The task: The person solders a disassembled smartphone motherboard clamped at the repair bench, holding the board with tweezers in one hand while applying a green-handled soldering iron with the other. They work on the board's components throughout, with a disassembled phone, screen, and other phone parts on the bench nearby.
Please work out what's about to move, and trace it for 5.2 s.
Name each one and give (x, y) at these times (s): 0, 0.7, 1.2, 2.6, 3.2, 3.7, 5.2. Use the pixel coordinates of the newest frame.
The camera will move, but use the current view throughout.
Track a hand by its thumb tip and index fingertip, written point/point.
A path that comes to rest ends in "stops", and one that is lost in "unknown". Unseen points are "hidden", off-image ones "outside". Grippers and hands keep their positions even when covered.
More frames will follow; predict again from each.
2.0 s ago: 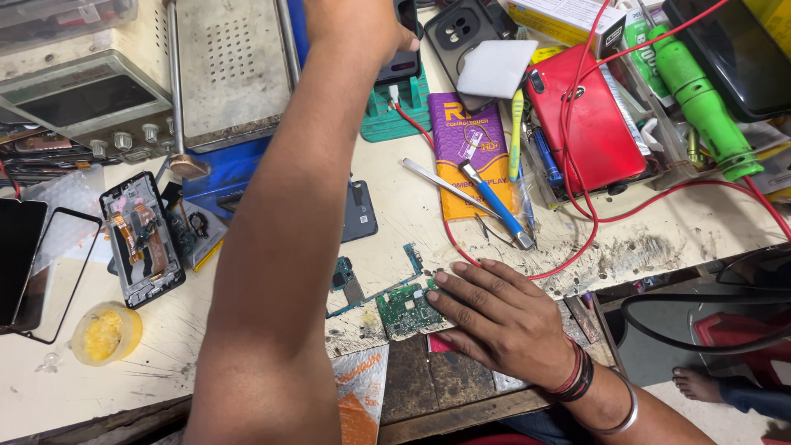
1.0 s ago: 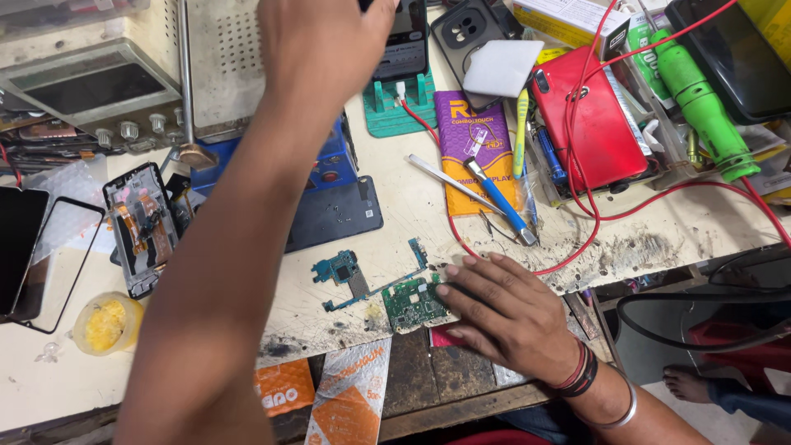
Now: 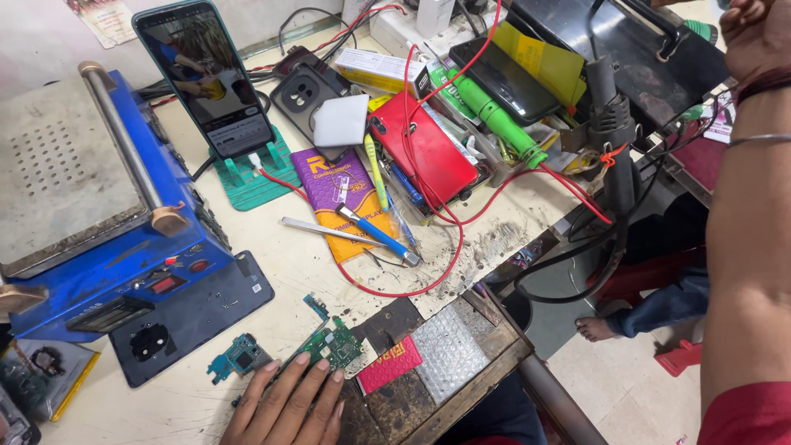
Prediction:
green-handled soldering iron: hidden hidden hidden (444, 320) (454, 290) (435, 309) (506, 231)
metal tweezers: (331, 231) (331, 231) (331, 231) (331, 231) (331, 231) (331, 231) (359, 248)
left hand: (335, 411)/(335, 378) (332, 417)/(329, 379) (330, 429)/(327, 392) (311, 422)/(293, 383) (310, 408)/(289, 369) (313, 414)/(288, 373) (323, 272)/(326, 246)
right hand: outside outside outside (433, 331)/(425, 309) (436, 285)/(434, 292) (422, 297)/(430, 300) (530, 231)/(510, 225)

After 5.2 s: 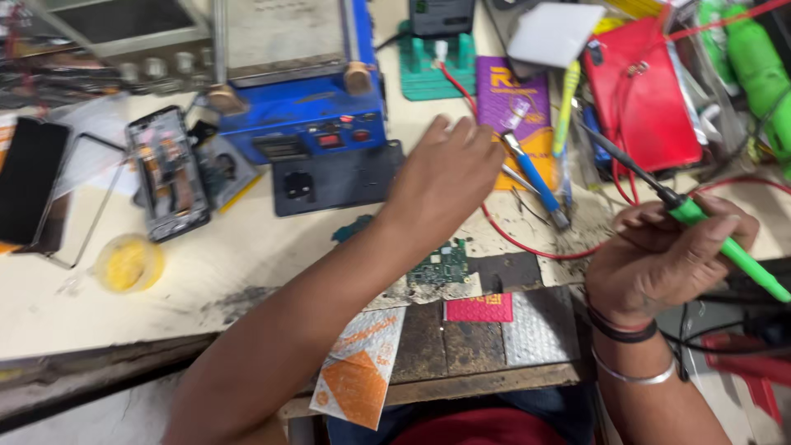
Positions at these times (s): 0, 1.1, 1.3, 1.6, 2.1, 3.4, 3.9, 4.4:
green-handled soldering iron: (695, 216) (617, 232) (597, 247) (555, 257) (518, 277) (539, 275) (544, 274) (595, 248)
metal tweezers: (507, 171) (338, 291) (363, 272) (359, 276) (353, 277) (360, 282) (358, 281) (297, 273)
left hand: (473, 177)/(487, 154) (339, 297)/(333, 286) (369, 277)/(359, 267) (375, 276)/(351, 267) (365, 275)/(344, 266) (368, 283)/(355, 273) (363, 280)/(352, 273) (308, 268)/(293, 262)
right hand: (731, 227)/(700, 212) (662, 242)/(629, 226) (638, 255)/(612, 239) (560, 259)/(563, 249) (489, 275)/(500, 265) (520, 261)/(539, 265) (521, 262)/(535, 272) (605, 235)/(597, 245)

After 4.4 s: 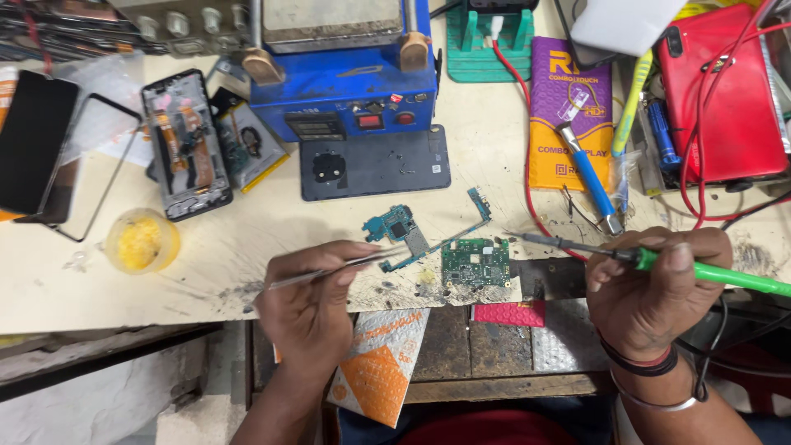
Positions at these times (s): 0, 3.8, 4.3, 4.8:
metal tweezers: (336, 268) (320, 238) stops
right hand: (677, 249)/(661, 259) (667, 252)/(646, 252) (665, 253)/(645, 250) (684, 253)/(665, 250)

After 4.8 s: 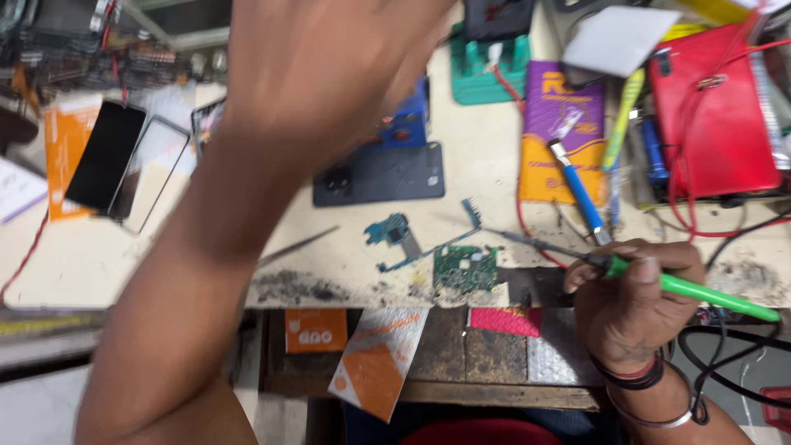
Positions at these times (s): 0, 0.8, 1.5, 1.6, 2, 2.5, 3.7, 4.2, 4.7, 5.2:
green-handled soldering iron: (637, 272) (568, 288) (559, 298) (561, 293) (589, 284) (572, 299) (571, 298) (568, 299) (574, 302) (566, 301)
metal tweezers: (294, 247) (307, 262) (332, 262) (334, 262) (359, 276) (381, 283) stops
right hand: (650, 265)/(640, 263) (561, 282)/(570, 273) (532, 297)/(545, 289) (532, 296)/(544, 287) (592, 268)/(601, 273) (559, 283)/(571, 286) (558, 282)/(573, 288) (551, 282)/(565, 285) (546, 287)/(555, 287) (539, 285)/(547, 288)

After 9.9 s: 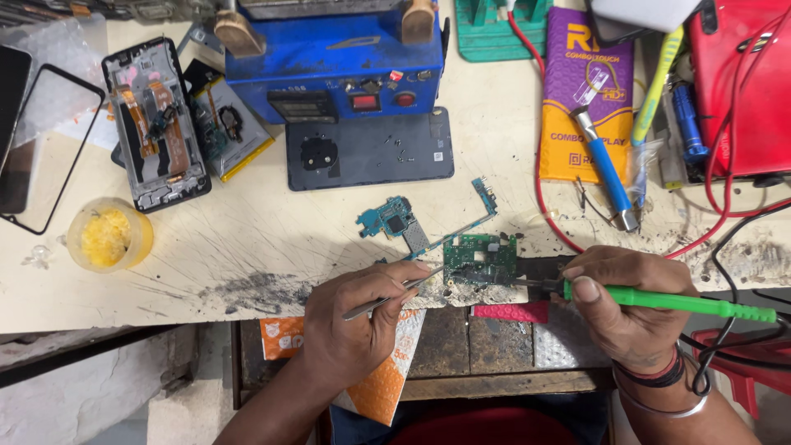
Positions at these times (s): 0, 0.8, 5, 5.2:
green-handled soldering iron: (612, 294) (623, 289) (635, 287) (635, 285)
metal tweezers: (393, 293) (373, 295) (276, 241) hidden
left hand: (411, 287)/(394, 278) (388, 294)/(379, 280) unknown
right hand: (582, 277)/(589, 279) (600, 268)/(601, 276) (598, 269)/(598, 271) (606, 268)/(605, 268)

